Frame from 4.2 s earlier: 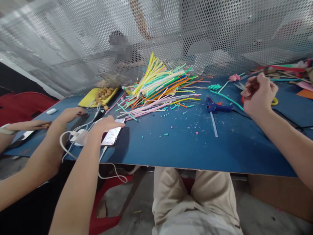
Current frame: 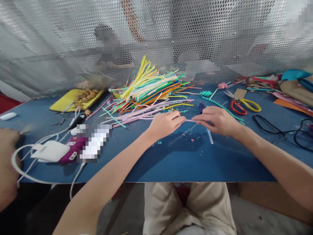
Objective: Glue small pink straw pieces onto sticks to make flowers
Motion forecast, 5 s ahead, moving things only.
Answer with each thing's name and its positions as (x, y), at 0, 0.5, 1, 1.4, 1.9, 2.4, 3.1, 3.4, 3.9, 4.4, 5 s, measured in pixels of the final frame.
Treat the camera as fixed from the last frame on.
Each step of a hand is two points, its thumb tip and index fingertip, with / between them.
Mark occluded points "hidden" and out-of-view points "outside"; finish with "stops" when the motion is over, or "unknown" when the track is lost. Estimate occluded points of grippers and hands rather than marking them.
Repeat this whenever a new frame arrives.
light pink pipe cleaner: (189, 121) (189, 120) (188, 102) (186, 97) (187, 108) (186, 101) (196, 88) (193, 89) (184, 97) (180, 104) (180, 105)
thin wire stick: (186, 132) (186, 138) hidden hidden hidden (194, 110) hidden hidden hidden (191, 115) (190, 115)
left hand: (183, 122)/(184, 121) (179, 119)/(179, 118) (160, 110)/(163, 110) (160, 105)/(163, 108) (173, 113)/(175, 113) (163, 105)/(162, 105) (137, 106)/(131, 109) (126, 100)/(120, 98) (145, 101)/(145, 99) (152, 109)/(154, 109) (150, 109)/(153, 107)
right hand: (198, 122)/(193, 120) (199, 124)/(197, 125) (217, 103)/(218, 105) (213, 105)/(212, 102) (212, 105)/(209, 108) (213, 105)/(209, 109) (212, 103)/(212, 107) (209, 106)/(208, 108) (205, 109)/(204, 111) (203, 113)/(202, 115) (203, 113)/(202, 114)

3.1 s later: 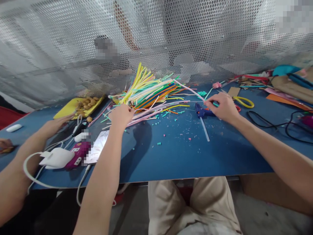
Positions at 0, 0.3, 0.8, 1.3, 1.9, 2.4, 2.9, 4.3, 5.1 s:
light pink pipe cleaner: (189, 89) (187, 91) (179, 99) (176, 106) (176, 106) (177, 104) stops
left hand: (136, 110)/(131, 114) (125, 105)/(120, 103) (144, 105)/(143, 103) (150, 112)/(153, 111) (149, 112)/(151, 110) (153, 112)/(156, 110) (153, 109)/(155, 106) (171, 122)/(162, 118) (171, 121)/(164, 119)
right hand: (205, 103)/(206, 106) (203, 105)/(203, 107) (199, 108)/(198, 110) (198, 113)/(197, 114) (198, 112)/(197, 114) (199, 110)/(198, 112) stops

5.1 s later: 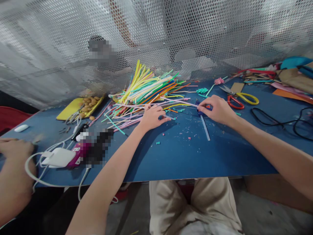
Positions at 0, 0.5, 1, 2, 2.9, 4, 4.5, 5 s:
left hand: (170, 120)/(164, 118) (167, 116)/(168, 114) (166, 116)/(168, 115) (168, 119)/(165, 119) (167, 115)/(164, 108) (165, 114)/(157, 114) (165, 116)/(159, 108) (163, 113)/(159, 105)

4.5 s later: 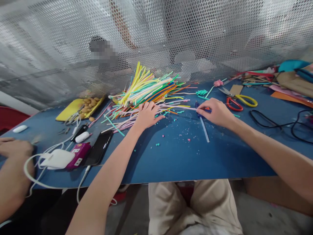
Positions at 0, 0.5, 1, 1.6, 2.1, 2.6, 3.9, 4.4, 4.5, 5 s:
light pink pipe cleaner: (176, 106) (174, 109) (174, 119) (173, 116) (176, 111) (176, 118) (172, 104) (174, 107) (175, 111) (173, 106)
thin wire stick: hidden hidden (178, 127) (182, 128) (185, 113) hidden hidden hidden hidden hidden
left hand: (165, 117)/(159, 110) (163, 114)/(159, 107) (171, 121)/(174, 118) (160, 114)/(164, 113) (159, 113)/(159, 114) (167, 121)/(167, 115) (162, 112)/(164, 110) (162, 113)/(163, 113) (164, 116)/(164, 116) (160, 112)/(163, 110)
right hand: (198, 111)/(197, 112) (195, 115)/(194, 116) (193, 118)/(193, 120) (197, 116)/(195, 117) (200, 108)/(203, 111) (199, 110)/(195, 112) (218, 103)/(223, 96) (232, 103)/(230, 102) (232, 104)/(231, 103) (224, 89)/(222, 88)

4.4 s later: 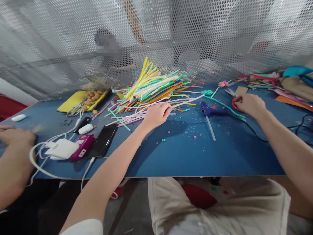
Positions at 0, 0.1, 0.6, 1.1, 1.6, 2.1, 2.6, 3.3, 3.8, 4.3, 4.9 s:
light pink pipe cleaner: (182, 103) (182, 107) (181, 102) (173, 103) (161, 121) (160, 107) (159, 111) (160, 114) (160, 119) (161, 121) (159, 123)
thin wire stick: hidden hidden hidden (184, 112) (185, 129) hidden hidden (198, 129) (186, 152) (188, 151) (188, 150)
left hand: (170, 109)/(170, 109) (171, 111)/(170, 112) (168, 108)/(170, 106) (167, 107)/(169, 106) (185, 120)/(186, 111) (170, 103)/(171, 102) (177, 110)/(180, 108) (180, 108)/(181, 109) (185, 111)/(182, 116) (187, 117)/(185, 120) (186, 118)/(184, 121)
right hand: (237, 104)/(235, 103) (237, 104)/(236, 103) (233, 88)/(230, 87) (196, 100)/(195, 102) (193, 111)/(190, 112) (199, 107)/(192, 108) (197, 111)/(193, 116) (187, 125)/(187, 135) (185, 147)/(180, 152) (186, 116)/(187, 117) (186, 117)/(185, 117)

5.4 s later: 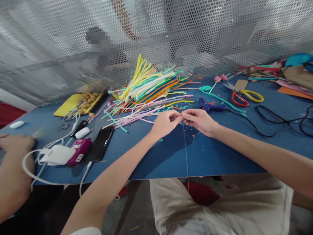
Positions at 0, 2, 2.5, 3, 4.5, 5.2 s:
light pink pipe cleaner: (156, 123) (133, 91) (134, 92) (155, 111) (157, 123) (156, 124)
dark blue hot glue gun: (209, 107) (209, 107) (209, 107) (209, 107) (215, 94) (201, 113)
left hand: (184, 117)/(182, 121) (139, 88)/(140, 89) (140, 89)/(140, 89) (171, 111)/(173, 110) (181, 123)/(184, 124) (180, 124)/(183, 123)

